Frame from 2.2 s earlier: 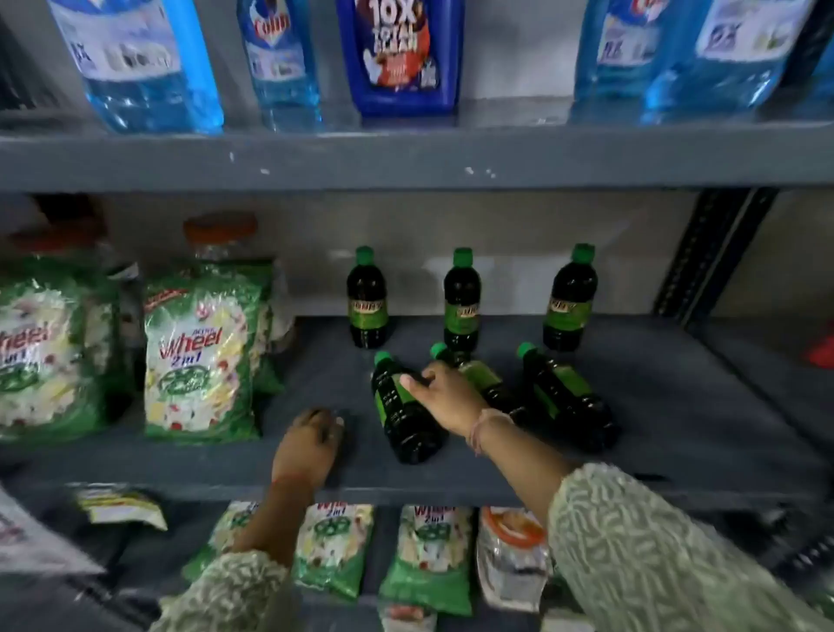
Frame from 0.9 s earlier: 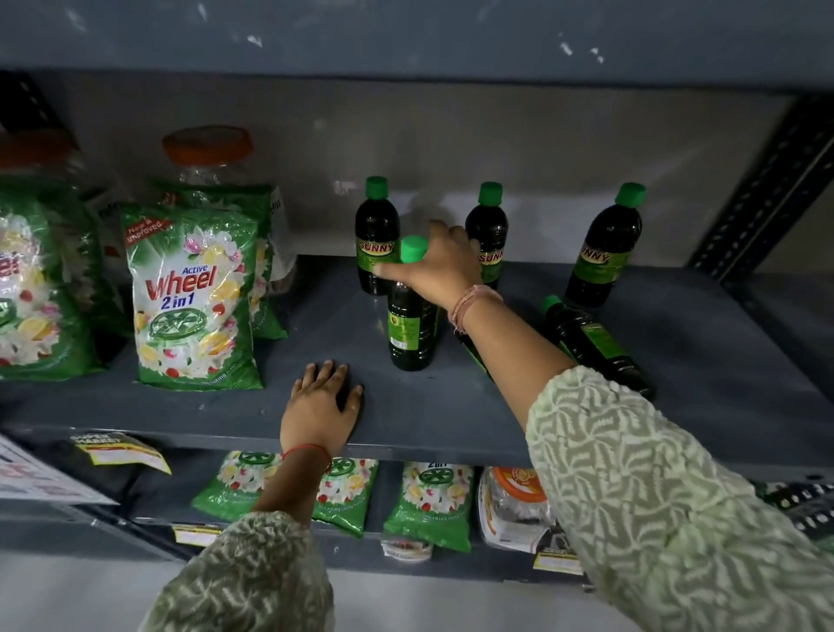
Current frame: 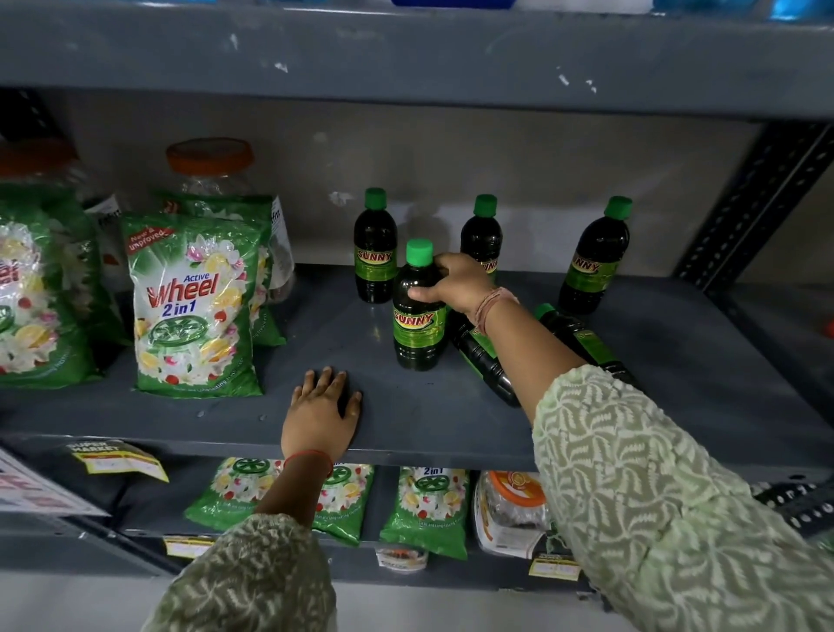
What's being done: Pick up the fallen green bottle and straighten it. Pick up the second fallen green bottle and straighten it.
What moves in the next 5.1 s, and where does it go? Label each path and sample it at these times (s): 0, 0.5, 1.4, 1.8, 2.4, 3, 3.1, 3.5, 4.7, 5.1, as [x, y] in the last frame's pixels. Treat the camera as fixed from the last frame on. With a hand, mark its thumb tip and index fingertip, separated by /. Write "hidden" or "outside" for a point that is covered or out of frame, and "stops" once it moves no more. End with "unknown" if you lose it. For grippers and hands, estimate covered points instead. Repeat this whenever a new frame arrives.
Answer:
dark Sunny bottle with green cap: [418, 310] [421, 340] [421, 377] stops
dark Sunny bottle with green cap: [487, 361] [487, 361] [486, 350] [509, 310] [511, 316] [506, 311] [507, 313] [506, 313] [510, 381] [507, 382]
dark Sunny bottle with green cap: [585, 344] [585, 344] [585, 344] [585, 344] [585, 344] [585, 344] [585, 344] [585, 344] hidden [585, 365]
right hand: [404, 296]/[416, 275] [410, 329]/[418, 302] [456, 349]/[479, 343] [475, 321]/[521, 307] [480, 278]/[528, 259] [511, 301]/[515, 271] [522, 304]/[515, 269] [511, 304]/[510, 265] [508, 391]/[496, 343] [549, 359]/[572, 346]

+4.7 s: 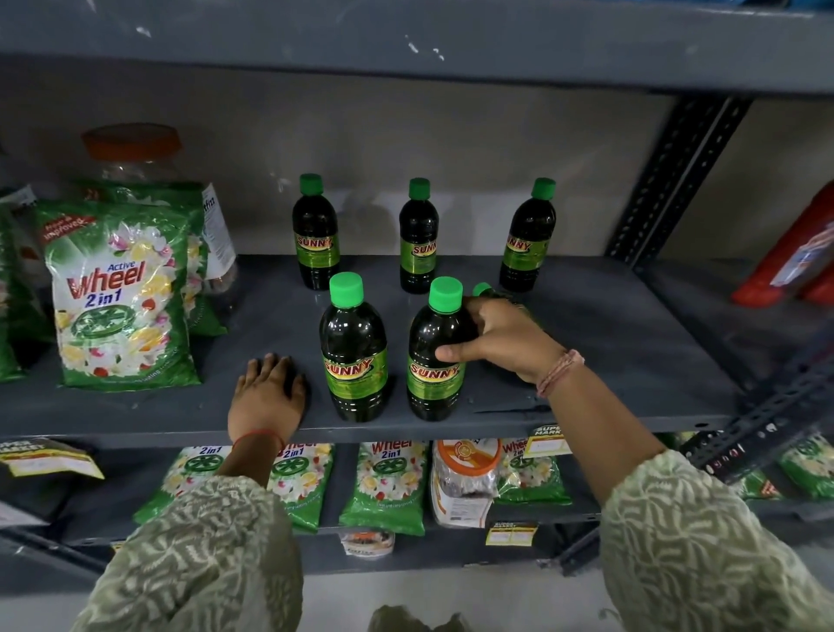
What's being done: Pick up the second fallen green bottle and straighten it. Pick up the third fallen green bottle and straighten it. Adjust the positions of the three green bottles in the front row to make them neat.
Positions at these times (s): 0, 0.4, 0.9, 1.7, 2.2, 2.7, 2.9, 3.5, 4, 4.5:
dark Sunny bottle with green cap: [438, 352] [437, 353] [437, 353] [437, 353] [437, 353] [437, 353] [437, 353] [437, 353] [435, 354] [467, 356]
dark Sunny bottle with green cap: hidden [514, 336] [512, 290] [505, 289] [503, 291] [501, 292] [502, 304] [512, 349] [510, 349] [580, 356]
left hand: [298, 376]/[286, 357] [299, 377]/[289, 364] [302, 377]/[290, 362] [298, 378]/[288, 359] [298, 377]/[287, 357] [298, 376]/[287, 356] [298, 377]/[287, 356] [281, 374]/[277, 367] [466, 414]/[400, 371] [488, 414]/[439, 376]
right hand: [433, 359]/[424, 316] [483, 333]/[507, 321] [478, 305]/[533, 292] [492, 270]/[509, 253] [507, 276]/[514, 249] [492, 288]/[507, 261] [497, 306]/[507, 282] [498, 381]/[530, 318] [476, 404]/[525, 365] [541, 410]/[582, 373]

